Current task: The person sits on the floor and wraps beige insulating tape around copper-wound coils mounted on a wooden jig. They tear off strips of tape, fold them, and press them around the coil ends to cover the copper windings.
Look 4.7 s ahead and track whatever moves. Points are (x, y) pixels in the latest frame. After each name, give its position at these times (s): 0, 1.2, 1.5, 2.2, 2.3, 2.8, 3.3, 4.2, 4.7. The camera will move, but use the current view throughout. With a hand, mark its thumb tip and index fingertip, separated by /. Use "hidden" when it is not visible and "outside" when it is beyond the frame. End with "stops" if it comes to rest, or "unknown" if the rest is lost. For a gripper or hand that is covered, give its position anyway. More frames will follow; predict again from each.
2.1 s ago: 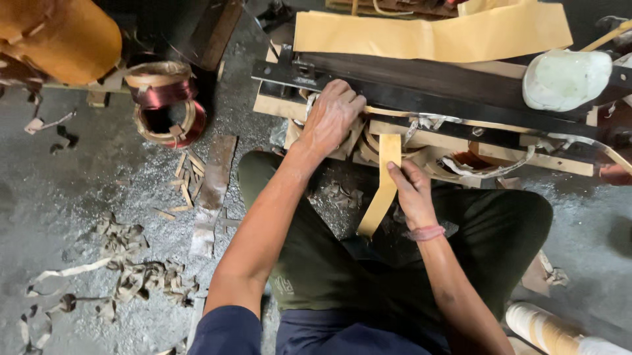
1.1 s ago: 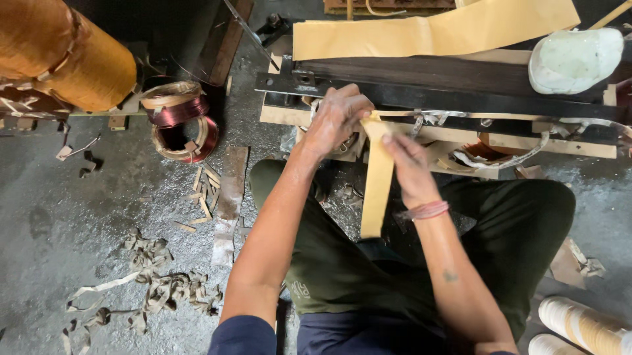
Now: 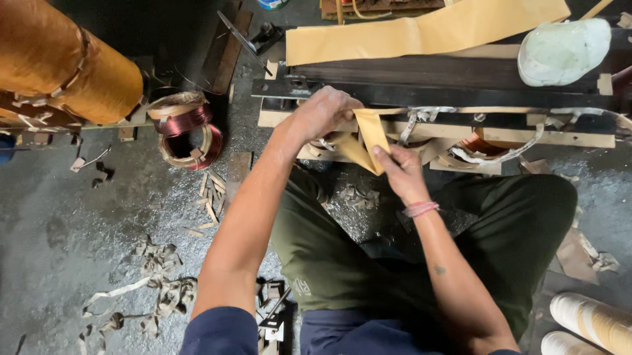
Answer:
narrow beige tape strip: (371, 141) (382, 120) (380, 139) (392, 125) (409, 76) (416, 96) (387, 136) (415, 112) (416, 98)
left hand: (350, 115)/(366, 110) (366, 103)/(356, 108) (346, 118)/(354, 112) (375, 107)/(367, 122) (374, 108)/(364, 125) (380, 107)/(363, 123) (348, 118)/(352, 112) (389, 109)/(372, 118) (394, 106)/(377, 121)
right hand: (375, 149)/(372, 150) (377, 147)/(401, 126) (387, 156)/(389, 154) (406, 138)/(410, 129) (403, 134)/(410, 130) (381, 135)/(393, 129) (392, 148)/(396, 151) (392, 137)/(392, 133) (447, 138)/(419, 134)

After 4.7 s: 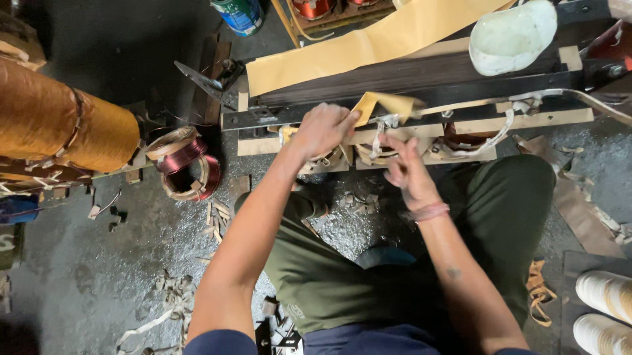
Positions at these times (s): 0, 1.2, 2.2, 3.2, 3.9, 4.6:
narrow beige tape strip: (375, 104) (385, 108) (378, 135) (383, 120) (381, 131) (380, 125)
left hand: (355, 115)/(343, 132) (364, 107)/(357, 108) (384, 99)/(364, 142) (371, 119)/(362, 112) (375, 151)/(368, 132) (375, 118)/(372, 109)
right hand: (410, 139)/(385, 138) (362, 146)/(379, 116) (394, 140)/(377, 138) (366, 145)/(381, 119) (399, 132)/(395, 133) (373, 143)/(385, 122)

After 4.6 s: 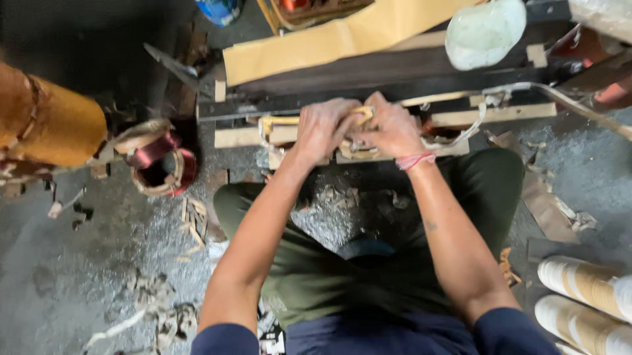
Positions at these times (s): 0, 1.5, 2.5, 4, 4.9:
left hand: (358, 107)/(354, 98) (367, 115)/(363, 108) (367, 106)/(367, 111) (362, 116)/(358, 106) (363, 125)/(367, 100)
right hand: (356, 133)/(367, 112) (374, 124)/(366, 121) (442, 67)/(475, 52) (377, 114)/(374, 114) (366, 140)/(379, 109)

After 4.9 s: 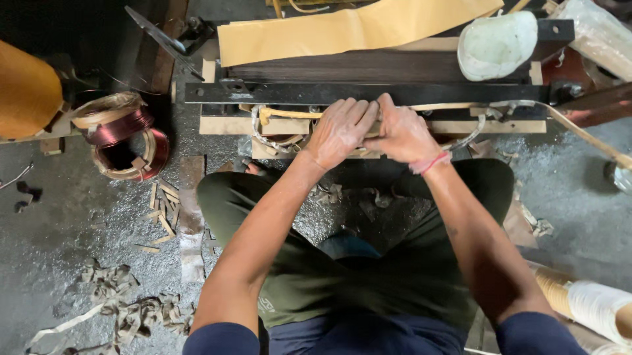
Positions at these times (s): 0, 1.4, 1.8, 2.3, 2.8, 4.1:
long wide beige paper sheet: (360, 29) (377, 24) (373, 33) (373, 43) (348, 43) (348, 43)
folded beige tape strip: hidden hidden hidden hidden (447, 91) (413, 216)
left hand: (368, 130)/(375, 104) (379, 35)/(370, 1) (357, 29)/outside (346, 38)/(359, 1) (362, 135)/(384, 108) (392, 235)/(396, 216)
right hand: (366, 143)/(383, 113) (370, 216)/(375, 198) (358, 210)/(365, 193) (354, 212)/(362, 199) (378, 207)/(377, 188) (392, 243)/(392, 218)

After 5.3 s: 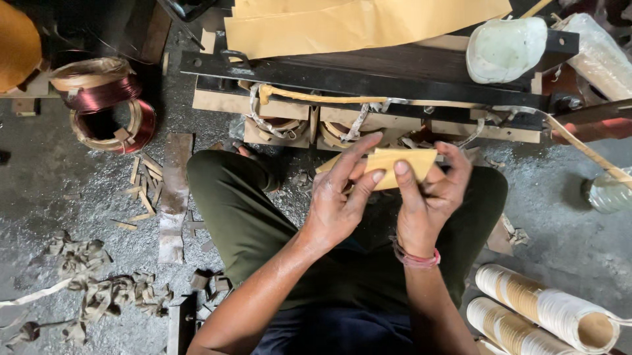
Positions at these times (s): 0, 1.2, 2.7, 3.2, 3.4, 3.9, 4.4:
folded beige tape strip: (395, 166) (368, 230) (310, 210) (344, 197) (368, 204) (395, 185) (394, 225)
short wide beige paper piece: hidden (452, 182) (299, 38) (310, 47) stops
left hand: (379, 173)/(376, 132) (353, 220)/(351, 211) (306, 219)/(293, 180) (322, 202)/(305, 158) (373, 232)/(361, 182) (357, 199)/(383, 155) (392, 199)/(406, 171)
right hand: (401, 168)/(444, 145) (380, 219)/(380, 201) (264, 26)/outside (339, 197)/(349, 170) (357, 199)/(374, 173) (428, 167)/(467, 147) (424, 151)/(462, 126)

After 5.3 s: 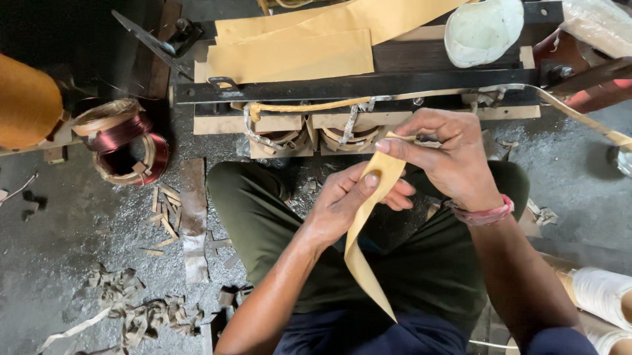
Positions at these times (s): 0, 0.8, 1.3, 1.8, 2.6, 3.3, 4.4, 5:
folded beige tape strip: (357, 222) (360, 219) (360, 211) (360, 218) (386, 199) (462, 132) (337, 203) (376, 197)
left hand: (372, 177)/(401, 175) (378, 180)/(389, 185) (375, 173)/(389, 182) (375, 179)/(389, 186) (390, 158)/(410, 166) (377, 205)/(382, 209) (329, 184)/(345, 182) (373, 164)/(391, 163)
right hand: (387, 146)/(394, 141) (381, 134)/(388, 131) (399, 148)/(409, 119) (398, 140)/(410, 114) (401, 97)/(407, 100) (499, 66)/(499, 64) (462, 64)/(473, 53) (400, 180)/(395, 152)

